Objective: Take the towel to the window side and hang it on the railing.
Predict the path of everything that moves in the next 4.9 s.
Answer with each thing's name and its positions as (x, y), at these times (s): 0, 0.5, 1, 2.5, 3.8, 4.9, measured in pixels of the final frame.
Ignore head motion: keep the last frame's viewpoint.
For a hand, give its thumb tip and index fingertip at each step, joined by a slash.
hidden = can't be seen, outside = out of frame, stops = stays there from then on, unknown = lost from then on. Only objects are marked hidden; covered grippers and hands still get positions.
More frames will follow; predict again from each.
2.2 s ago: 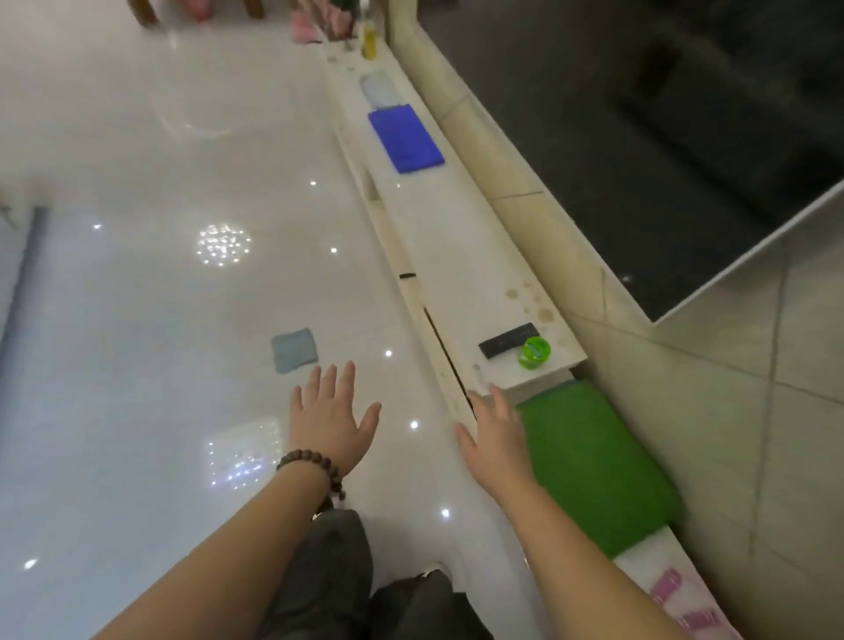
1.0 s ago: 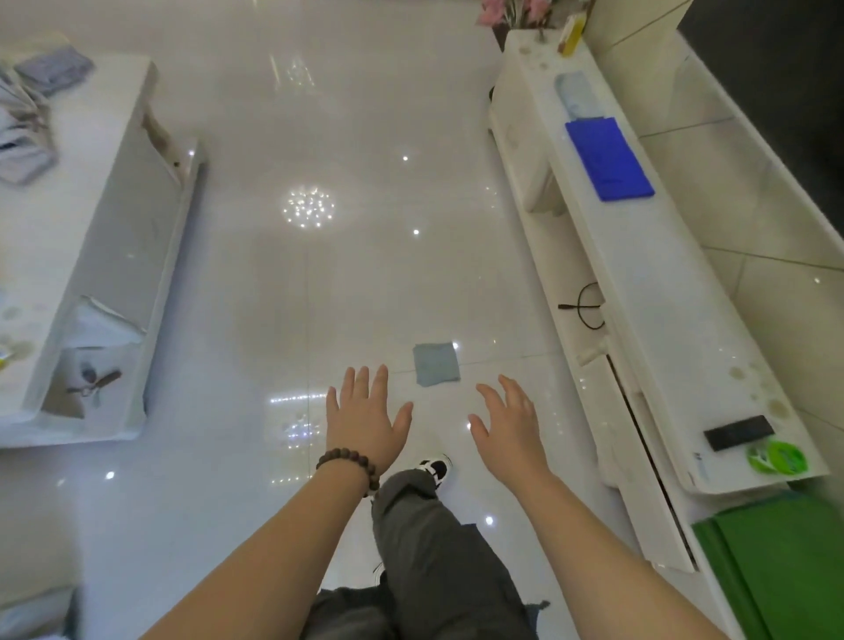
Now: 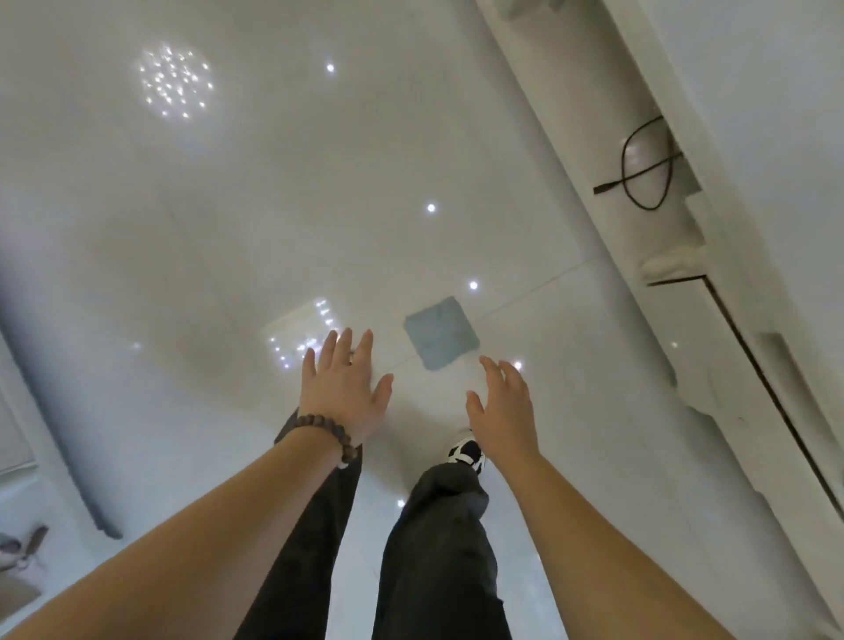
left hand: (388, 366)/(366, 322) (382, 315)/(375, 288) (393, 322)/(385, 296) unknown
right hand: (471, 387)/(484, 355) (440, 325)/(460, 308) (449, 329)/(453, 327) unknown

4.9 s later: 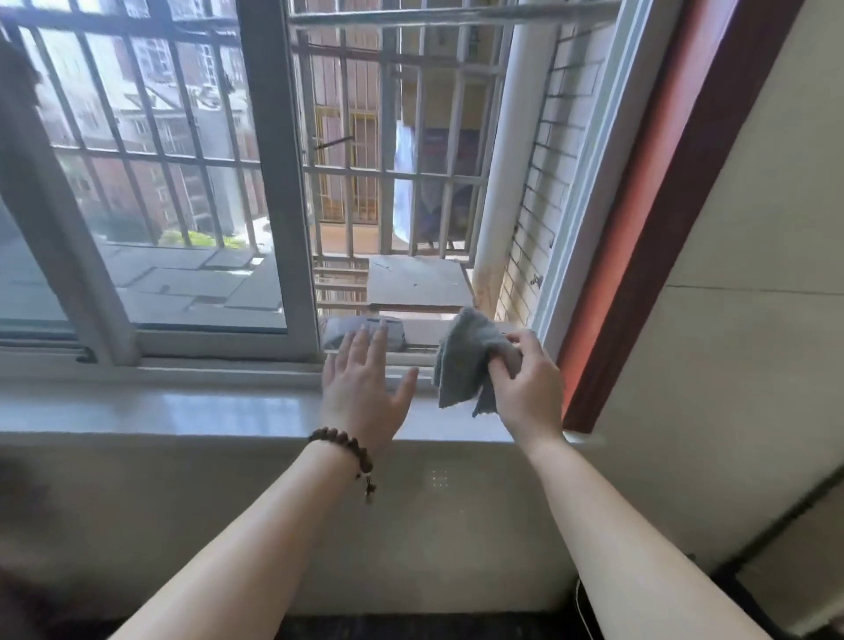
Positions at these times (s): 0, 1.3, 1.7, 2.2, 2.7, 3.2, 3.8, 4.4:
small grey-green towel: (470, 360) (453, 198) (440, 188) (445, 194) (448, 208) (456, 206) (474, 196) (464, 111)
left hand: (413, 362)/(381, 317) (439, 172)/(443, 179) (447, 159)/(449, 166) (439, 162)/(442, 166) (465, 157)/(460, 154) (471, 149)/(470, 154) (443, 126)/(439, 133) (426, 24)/(424, 15)
right hand: (495, 350)/(496, 343) (468, 180)/(477, 181) (439, 170)/(449, 162) (458, 158)/(455, 162) (457, 144)/(461, 150) (475, 153)/(477, 151) (506, 107)/(507, 106) (563, 36)/(555, 41)

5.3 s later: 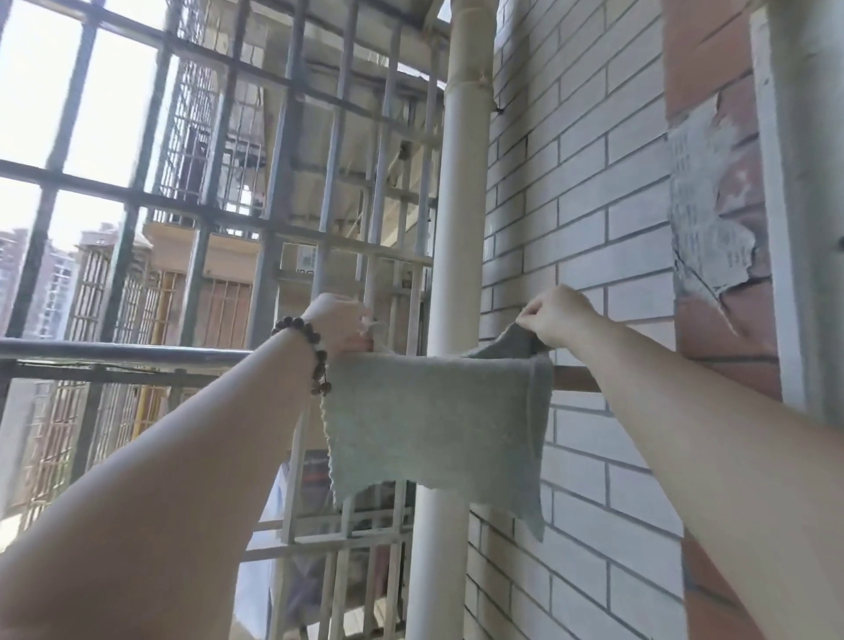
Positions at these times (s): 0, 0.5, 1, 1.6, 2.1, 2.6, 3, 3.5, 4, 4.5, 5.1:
small grey-green towel: (438, 416) (434, 445) (441, 437) (448, 422) (443, 432) (443, 430) (455, 427) (450, 425) stops
left hand: (365, 314)/(370, 316) (396, 351)/(400, 350) (405, 351)/(407, 355) (382, 335)/(384, 343) (389, 353)/(388, 355) (385, 351)/(389, 353) (345, 313)/(353, 312) (313, 409)/(352, 437) (313, 435)/(334, 456) (326, 454)/(328, 454) (386, 457)/(399, 448)
right hand: (519, 315)/(517, 324) (525, 372)/(525, 365) (571, 341)/(564, 346) (558, 345)/(557, 350) (552, 362)/(553, 363) (540, 360)/(539, 364) (553, 324)/(557, 335) (566, 413)/(538, 426) (567, 430)/(541, 457) (578, 455)/(556, 479) (553, 474)/(550, 468)

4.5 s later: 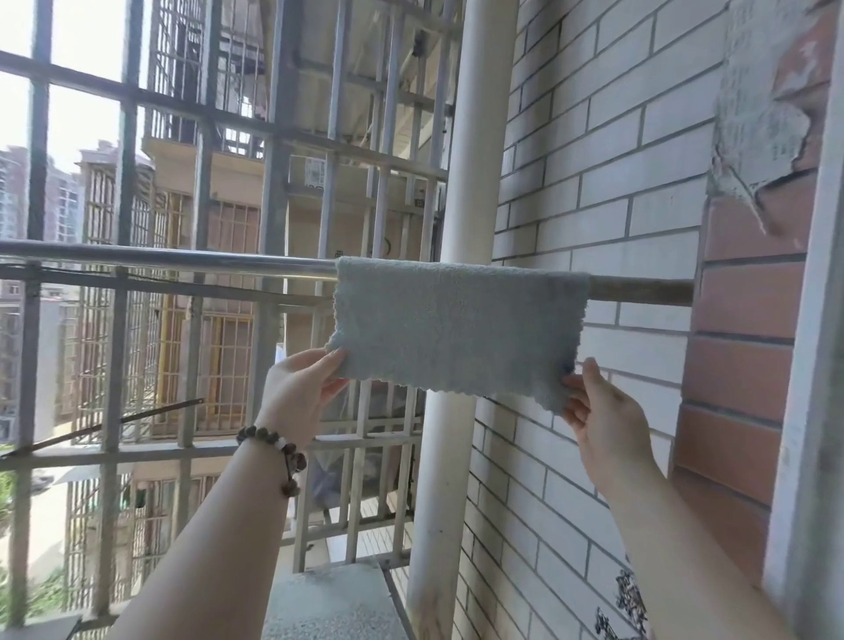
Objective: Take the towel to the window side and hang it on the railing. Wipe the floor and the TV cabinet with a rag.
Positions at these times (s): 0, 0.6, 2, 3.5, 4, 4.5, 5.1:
left hand: (343, 353)/(345, 355) (400, 357)/(412, 351) (341, 337)/(344, 337) (387, 574)/(358, 517) outside outside unknown
right hand: (584, 359)/(561, 380) (558, 375)/(556, 370) (550, 359)/(554, 373) (532, 568)/(522, 579) outside outside unknown

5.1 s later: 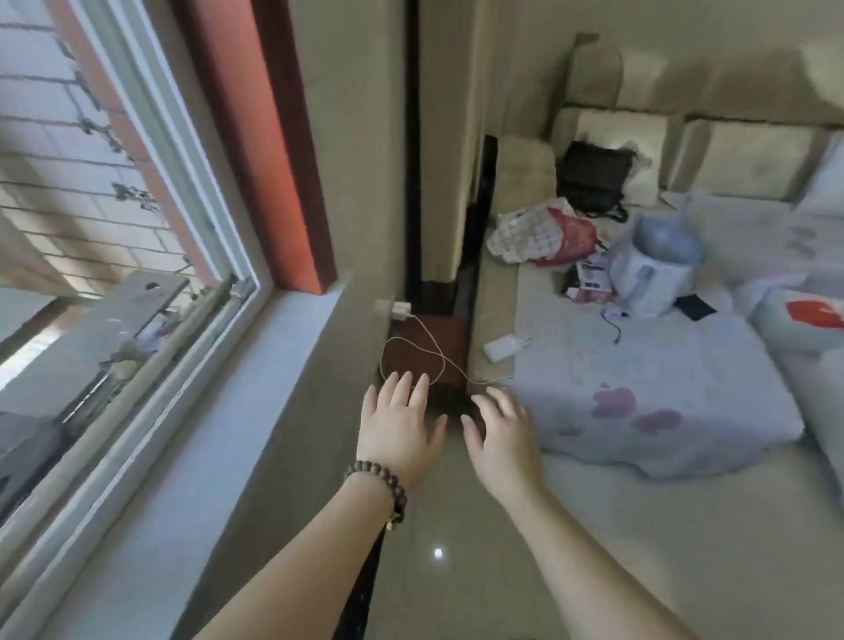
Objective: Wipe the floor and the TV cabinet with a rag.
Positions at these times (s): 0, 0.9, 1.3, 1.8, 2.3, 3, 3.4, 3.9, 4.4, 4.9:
left hand: (446, 408)/(424, 366) outside outside outside outside unknown
right hand: (467, 416)/(473, 413) outside outside outside outside unknown

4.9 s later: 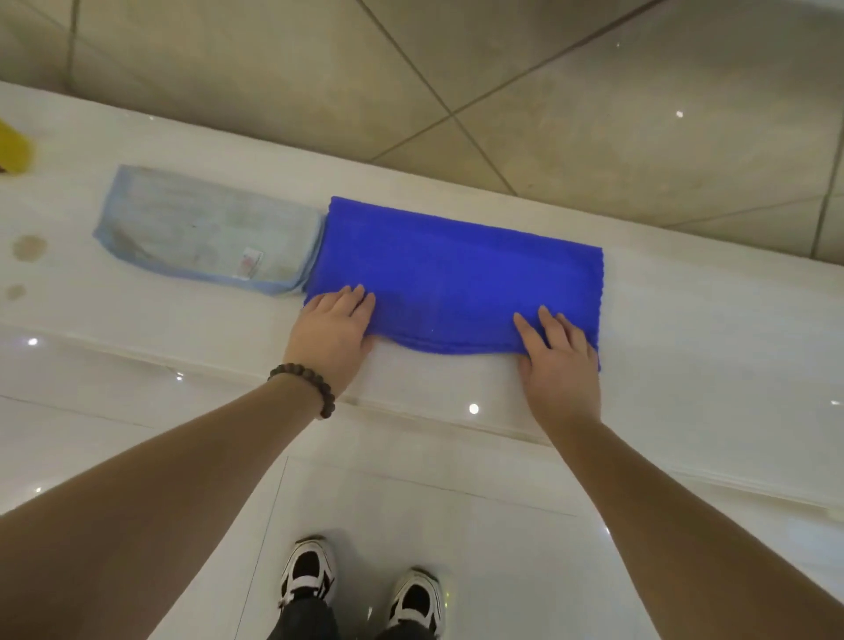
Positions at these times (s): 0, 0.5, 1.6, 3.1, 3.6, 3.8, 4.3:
bright blue rag: (456, 284) (465, 350) outside outside (72, 633) (68, 621) outside
left hand: (364, 343)/(362, 303) (361, 434)/(348, 367) outside outside outside outside outside
right hand: (521, 350)/(523, 314) (414, 440)/(427, 358) outside outside/(38, 631) (81, 555)/(87, 543) (68, 550)/(81, 514) outside

